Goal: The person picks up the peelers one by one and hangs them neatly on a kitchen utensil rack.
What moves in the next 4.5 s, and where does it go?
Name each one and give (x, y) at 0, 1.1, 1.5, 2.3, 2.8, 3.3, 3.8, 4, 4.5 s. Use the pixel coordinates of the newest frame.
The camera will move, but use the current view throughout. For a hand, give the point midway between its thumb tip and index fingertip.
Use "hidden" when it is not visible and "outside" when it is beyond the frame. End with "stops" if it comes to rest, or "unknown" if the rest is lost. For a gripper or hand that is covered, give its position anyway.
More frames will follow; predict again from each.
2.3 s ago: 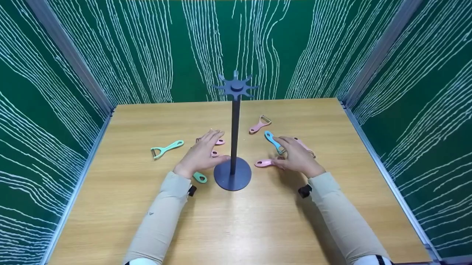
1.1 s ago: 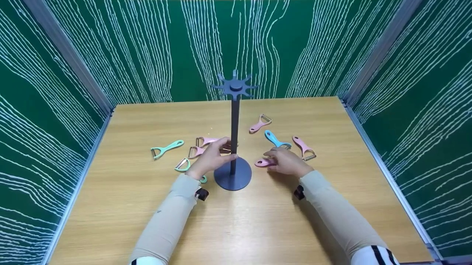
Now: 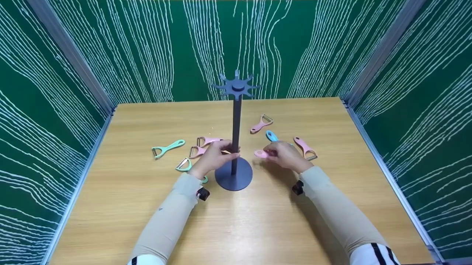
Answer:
pink peeler: (265, 155) (264, 132) (263, 126) (262, 121) (261, 121) (255, 118) (246, 114) stops
right hand: (274, 154) (272, 132) (272, 126) (270, 120) (268, 120) (262, 117) (253, 114) stops

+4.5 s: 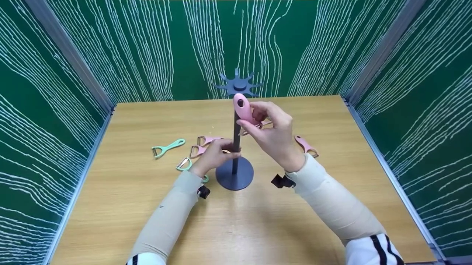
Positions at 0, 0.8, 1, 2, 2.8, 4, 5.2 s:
right hand: (254, 113) (284, 110) (285, 110) (300, 113) (312, 119) (316, 134) (313, 145)

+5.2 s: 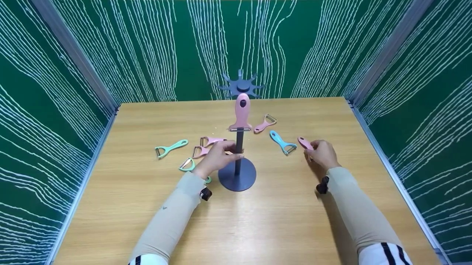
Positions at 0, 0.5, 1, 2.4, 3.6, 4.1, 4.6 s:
pink peeler: (308, 146) (309, 142) (308, 131) (297, 116) (290, 112) (285, 107) (275, 107)
right hand: (317, 147) (318, 141) (317, 132) (306, 116) (299, 114) (295, 109) (285, 108)

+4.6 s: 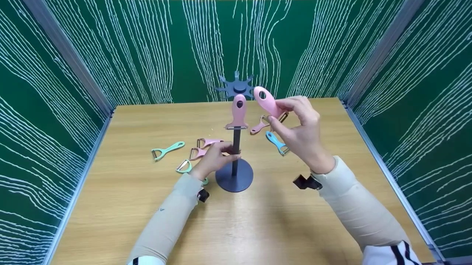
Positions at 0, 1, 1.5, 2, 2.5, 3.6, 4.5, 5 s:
pink peeler: (271, 107) (262, 110) (258, 112) (251, 113) stops
right hand: (281, 108) (272, 113) (273, 117) (287, 114) (289, 116) (290, 130) (286, 139) (285, 140)

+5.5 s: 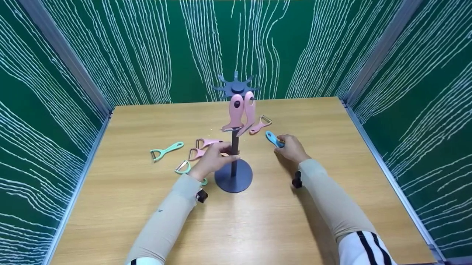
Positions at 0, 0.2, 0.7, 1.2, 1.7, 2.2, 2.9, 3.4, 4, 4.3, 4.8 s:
blue peeler: (277, 142) (277, 142) (280, 146) (282, 142) (283, 135) (280, 128) (279, 117) (280, 109) (279, 99) (278, 97) (265, 98)
right hand: (285, 142) (287, 143) (292, 147) (294, 141) (291, 134) (288, 128) (286, 115) (286, 107) (287, 99) (284, 97) (274, 96)

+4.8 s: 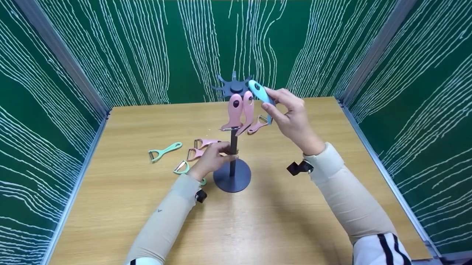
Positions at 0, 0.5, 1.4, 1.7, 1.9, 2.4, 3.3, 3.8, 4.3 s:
blue peeler: (263, 98) (258, 105) stops
right hand: (272, 95) (265, 102) (272, 114) (272, 119) (270, 123) (268, 132) (263, 129) (258, 130) (258, 137)

